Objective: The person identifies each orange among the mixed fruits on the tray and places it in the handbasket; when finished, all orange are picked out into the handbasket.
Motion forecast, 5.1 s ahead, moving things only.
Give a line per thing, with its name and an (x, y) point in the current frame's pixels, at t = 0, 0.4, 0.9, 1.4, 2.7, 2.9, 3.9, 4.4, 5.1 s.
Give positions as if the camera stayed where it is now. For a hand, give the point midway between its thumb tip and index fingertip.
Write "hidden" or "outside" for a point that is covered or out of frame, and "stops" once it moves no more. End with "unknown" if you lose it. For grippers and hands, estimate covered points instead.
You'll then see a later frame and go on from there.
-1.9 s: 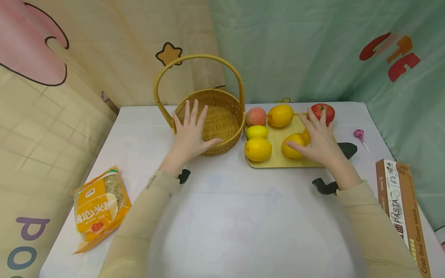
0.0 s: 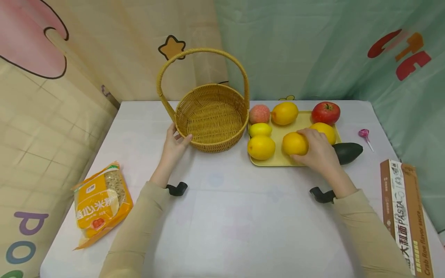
yellow-orange orange: (295, 144) (288, 131) (259, 115) (222, 112) (194, 125) stops
right hand: (295, 144) (288, 130) (261, 111) (223, 109) (197, 121) (204, 116) (264, 136) (262, 145) (259, 149)

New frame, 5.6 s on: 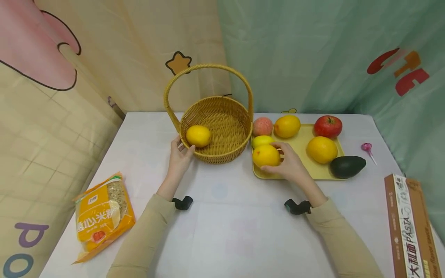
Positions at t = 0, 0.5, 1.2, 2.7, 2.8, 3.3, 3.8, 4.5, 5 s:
yellow-orange orange: (266, 157) (253, 138) (224, 134) (214, 144) stops
right hand: (266, 155) (253, 138) (223, 132) (211, 145) (211, 145) (223, 132) (264, 118) (287, 114) (290, 116)

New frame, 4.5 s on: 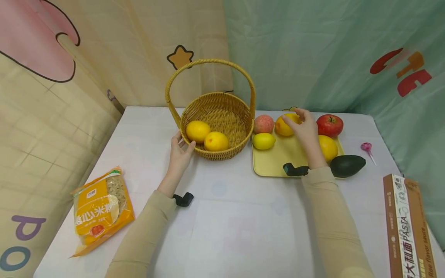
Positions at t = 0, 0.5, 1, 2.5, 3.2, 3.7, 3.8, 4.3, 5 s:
yellow-orange orange: (287, 125) (288, 125) (288, 124) (282, 110) (241, 123) (233, 120) (232, 120) (231, 121) (229, 118)
right hand: (290, 112) (292, 114) (291, 118) (284, 106) (242, 120) (231, 118) (230, 118) (229, 119) (233, 118)

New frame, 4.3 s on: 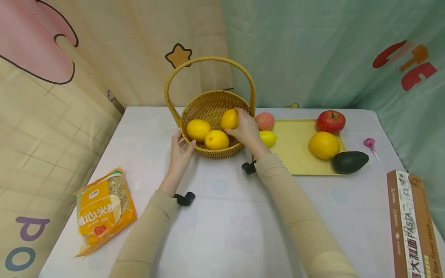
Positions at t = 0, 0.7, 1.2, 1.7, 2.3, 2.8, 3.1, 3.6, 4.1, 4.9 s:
yellow-orange orange: (324, 145) (324, 145) (324, 145) (324, 145) (324, 145) (324, 145) (324, 145) (322, 144) (301, 130) (233, 119)
right hand: (229, 117) (233, 116) (266, 120) (313, 121) (336, 126) (327, 132) (323, 136) (321, 139) (304, 122) (231, 115)

